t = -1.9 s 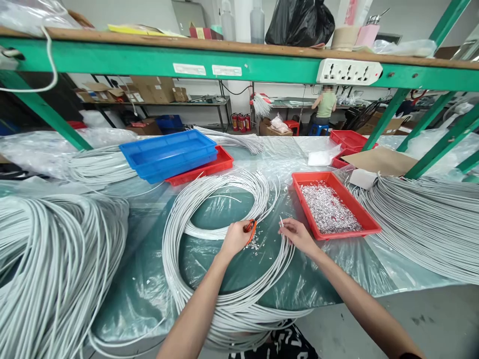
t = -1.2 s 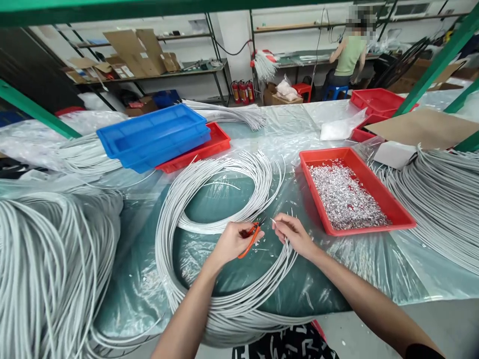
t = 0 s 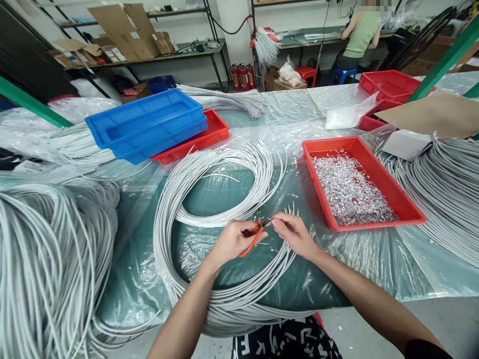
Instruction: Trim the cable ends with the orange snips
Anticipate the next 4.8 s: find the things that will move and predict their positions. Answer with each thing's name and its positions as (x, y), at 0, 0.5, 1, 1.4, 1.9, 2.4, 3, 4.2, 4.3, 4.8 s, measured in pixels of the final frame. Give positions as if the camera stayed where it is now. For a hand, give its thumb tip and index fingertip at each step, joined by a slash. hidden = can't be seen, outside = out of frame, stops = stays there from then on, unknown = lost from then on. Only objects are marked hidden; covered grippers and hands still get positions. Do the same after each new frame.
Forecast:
white cable: (281, 223) (282, 223) (284, 223) (284, 225) (284, 229) (284, 227) (280, 225) (272, 235) (272, 234) (274, 229)
left hand: (264, 234)/(248, 241) (265, 235)/(247, 241) (267, 237)/(252, 244) (267, 237)/(253, 245) (267, 239)/(248, 244) (269, 239)/(250, 245) (266, 228)/(261, 231) (266, 236)/(267, 232) (266, 236)/(266, 231) (266, 231)/(262, 231)
right hand: (274, 220)/(267, 228) (274, 218)/(267, 228) (274, 221)/(278, 229) (277, 221)/(284, 233) (275, 219)/(284, 236) (274, 222)/(284, 232) (275, 217)/(273, 230) (268, 229)/(269, 242) (268, 228)/(271, 244) (270, 222)/(269, 234)

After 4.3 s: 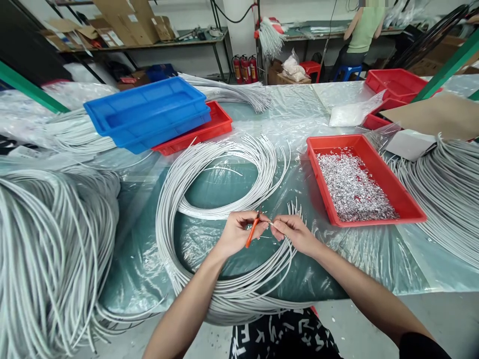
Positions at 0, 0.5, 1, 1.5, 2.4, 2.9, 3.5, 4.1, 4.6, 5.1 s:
orange snips: (254, 227) (256, 225) (260, 227) (261, 227) (262, 230) (263, 230) (254, 228) stops
white cable: (277, 227) (279, 223) (287, 220) (287, 220) (288, 222) (289, 225) (281, 228) stops
left hand: (271, 229)/(271, 224) (271, 225)/(266, 224) (272, 231)/(256, 236) (272, 232)/(255, 238) (275, 237)/(260, 242) (275, 239)/(255, 241) (271, 230)/(268, 222) (272, 231)/(268, 231) stops
right hand: (274, 221)/(275, 237) (276, 215)/(273, 228) (282, 211)/(276, 220) (280, 213)/(276, 224) (280, 219)/(285, 228) (282, 217)/(289, 234) (276, 221)/(282, 238) (274, 228)/(272, 235) (273, 227)/(277, 236) (272, 226)/(277, 234)

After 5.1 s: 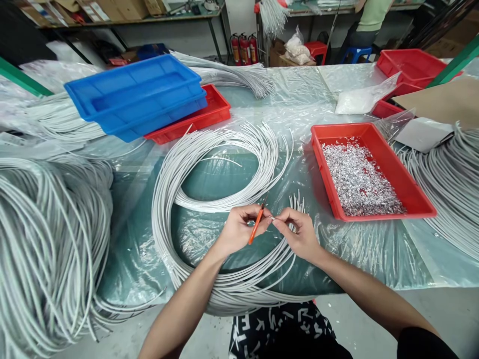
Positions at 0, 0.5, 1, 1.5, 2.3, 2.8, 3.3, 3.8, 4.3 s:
white cable: (280, 221) (279, 221) (278, 223) (279, 222) (286, 214) (290, 212) stops
left hand: (276, 226)/(270, 223) (276, 225)/(266, 224) (276, 225)/(266, 225) (274, 224)/(268, 223) (272, 223)/(264, 224) (272, 226)/(255, 230) stops
right hand: (274, 220)/(279, 229) (274, 222)/(276, 230) (273, 219)/(276, 231) (273, 219)/(276, 230) (280, 210)/(277, 218) stops

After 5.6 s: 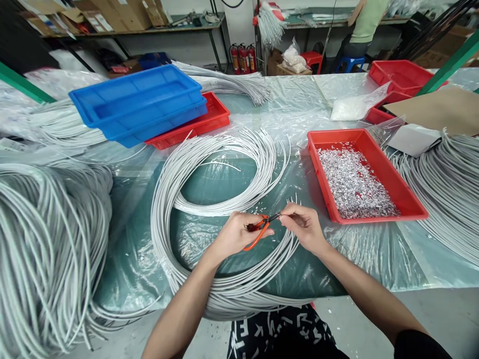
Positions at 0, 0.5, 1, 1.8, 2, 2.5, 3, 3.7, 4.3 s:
white cable: (287, 216) (289, 219) (288, 219) (277, 223) (275, 224) (275, 224) (285, 219) (276, 218) (275, 222)
left hand: (273, 233)/(256, 236) (274, 234)/(255, 237) (273, 234)/(252, 236) (271, 227)/(269, 220) (272, 227)/(271, 220) (271, 226)/(266, 222) (269, 222)/(265, 223) (272, 221)/(269, 218) (270, 220)/(264, 222)
right hand: (281, 217)/(279, 221) (282, 219)/(283, 223) (284, 215)/(282, 229) (273, 217)/(274, 232) (273, 217)/(271, 230) (272, 217)/(270, 227) (277, 218)/(268, 228) (275, 217)/(278, 230) (271, 222)/(276, 233)

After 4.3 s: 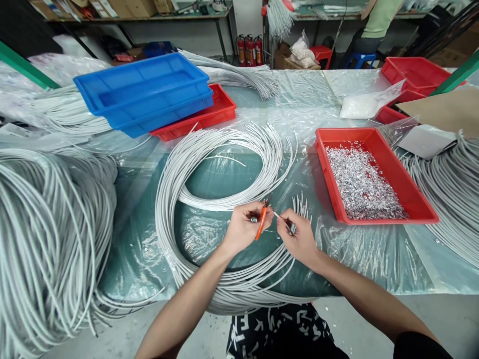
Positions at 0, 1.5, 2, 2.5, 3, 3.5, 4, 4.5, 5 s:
right hand: (278, 219)/(283, 231) (276, 216)/(278, 231) (278, 215)/(282, 231) (278, 216)/(278, 232) (276, 217)/(272, 219) stops

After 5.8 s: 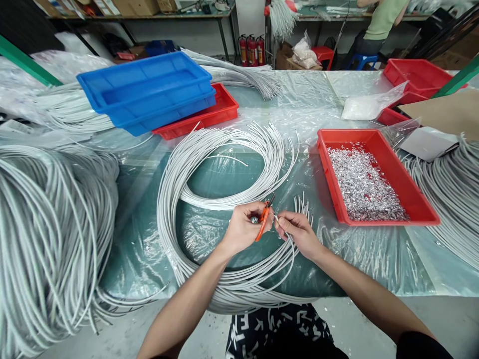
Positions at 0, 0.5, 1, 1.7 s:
orange snips: (263, 218) (261, 217) (257, 209) (258, 213)
left hand: (272, 223)/(272, 221) (277, 220)/(272, 219) (272, 207)/(266, 212) (276, 213)/(272, 214)

